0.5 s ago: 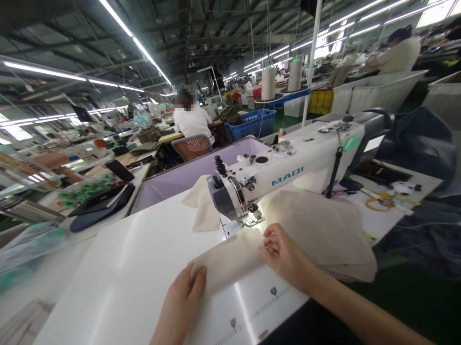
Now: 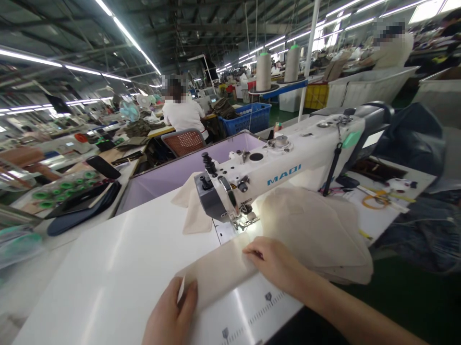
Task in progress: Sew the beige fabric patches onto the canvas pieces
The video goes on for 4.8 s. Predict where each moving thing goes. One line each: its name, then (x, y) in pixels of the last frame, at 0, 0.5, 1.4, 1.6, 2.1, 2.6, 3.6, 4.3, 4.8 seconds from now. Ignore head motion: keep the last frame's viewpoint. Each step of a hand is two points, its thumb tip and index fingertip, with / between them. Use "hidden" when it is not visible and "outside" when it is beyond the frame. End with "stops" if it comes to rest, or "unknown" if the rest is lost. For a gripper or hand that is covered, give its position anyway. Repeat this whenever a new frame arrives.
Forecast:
beige canvas piece: (219, 270) (222, 268) (223, 272) (222, 260) (225, 239) (225, 238) (219, 227) (211, 214) (201, 208)
small metal thread snips: (258, 255) (256, 251) (253, 259) (255, 264) (252, 264) (254, 263) (249, 253) stops
left hand: (193, 281)/(190, 300) (194, 278)/(192, 291) (186, 283)/(195, 273) (207, 259)/(210, 256) (226, 227)/(226, 223) (227, 226)/(227, 223) (239, 257)/(249, 245) (232, 241)/(240, 231) (234, 244)/(238, 235)
right hand: (250, 254)/(244, 260) (249, 251)/(248, 261) (255, 258)/(251, 259) (256, 262)/(254, 261) (252, 264)/(249, 261) (253, 263)/(251, 261) (252, 251)/(249, 254) (250, 249)/(247, 249) (252, 253)/(248, 252)

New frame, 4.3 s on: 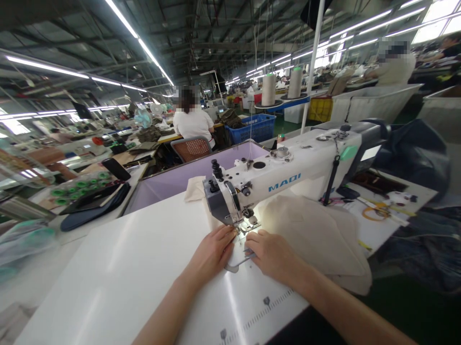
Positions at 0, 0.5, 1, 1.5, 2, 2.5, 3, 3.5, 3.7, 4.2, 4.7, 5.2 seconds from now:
beige canvas piece: (215, 217) (206, 211) (208, 270) (206, 255) (204, 244) (203, 242) (199, 248) (220, 298) (226, 279) (225, 276) (212, 284) (213, 284)
small metal thread snips: (251, 253) (251, 256) (259, 271) (251, 256) (252, 257) (252, 257) (256, 264) (260, 259) (261, 257) (258, 277) (256, 255) (253, 258)
left hand: (233, 243)/(242, 235) (235, 247)/(240, 239) (246, 276)/(252, 259) (241, 260)/(245, 251) (236, 244)/(242, 235) (234, 244)/(240, 233) (230, 243)/(236, 234) (208, 259)/(208, 261) (200, 263)/(195, 272) (210, 267)/(212, 269) (235, 265)/(240, 243) (239, 267)/(245, 250)
right hand: (251, 254)/(248, 253) (252, 257)/(248, 256) (259, 271)/(251, 266) (253, 255)/(249, 256) (253, 256)/(250, 256) (251, 256)/(248, 256) (259, 262)/(252, 261) (267, 259)/(253, 253) (269, 262)/(251, 251) (264, 276)/(252, 278) (251, 254)/(244, 239) (253, 264)/(245, 244)

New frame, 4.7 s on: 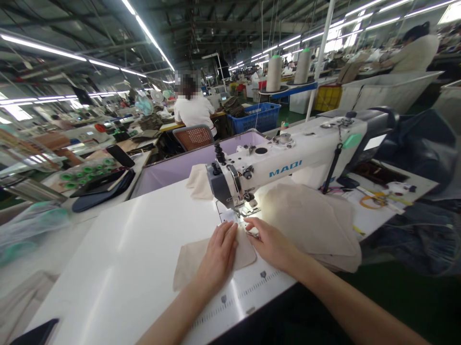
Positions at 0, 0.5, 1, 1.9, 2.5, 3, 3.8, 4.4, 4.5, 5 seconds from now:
beige canvas piece: (213, 259) (215, 259) (212, 261) (210, 241) (209, 241) (209, 238) (208, 224) (207, 221) stops
small metal thread snips: (254, 236) (252, 239) (256, 262) (249, 240) (250, 240) (252, 246) (246, 227) (249, 234) stops
left hand: (235, 243)/(240, 225) (239, 246)/(244, 231) (246, 252)/(249, 236) (240, 233)/(244, 220) (240, 232)/(244, 220) (241, 246)/(248, 234) (236, 231)/(242, 227) (234, 227)/(240, 220) stops
right hand: (250, 235)/(244, 222) (251, 244)/(245, 226) (267, 254)/(248, 248) (254, 235)/(247, 237) (252, 235)/(246, 235) (256, 239)/(249, 241) (249, 227)/(245, 228) (253, 232)/(248, 234) stops

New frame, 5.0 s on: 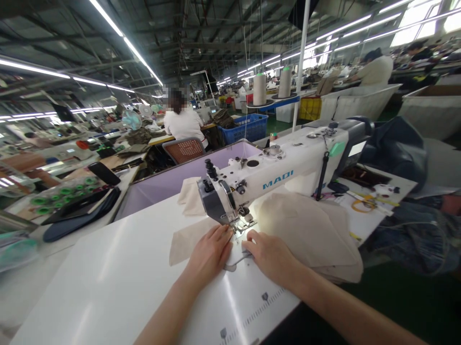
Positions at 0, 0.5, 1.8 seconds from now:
beige canvas piece: (200, 241) (223, 275) (235, 266)
small metal thread snips: (247, 251) (248, 255) (243, 241)
left hand: (231, 242)/(235, 233) (235, 253)/(238, 246) (239, 251)/(239, 242)

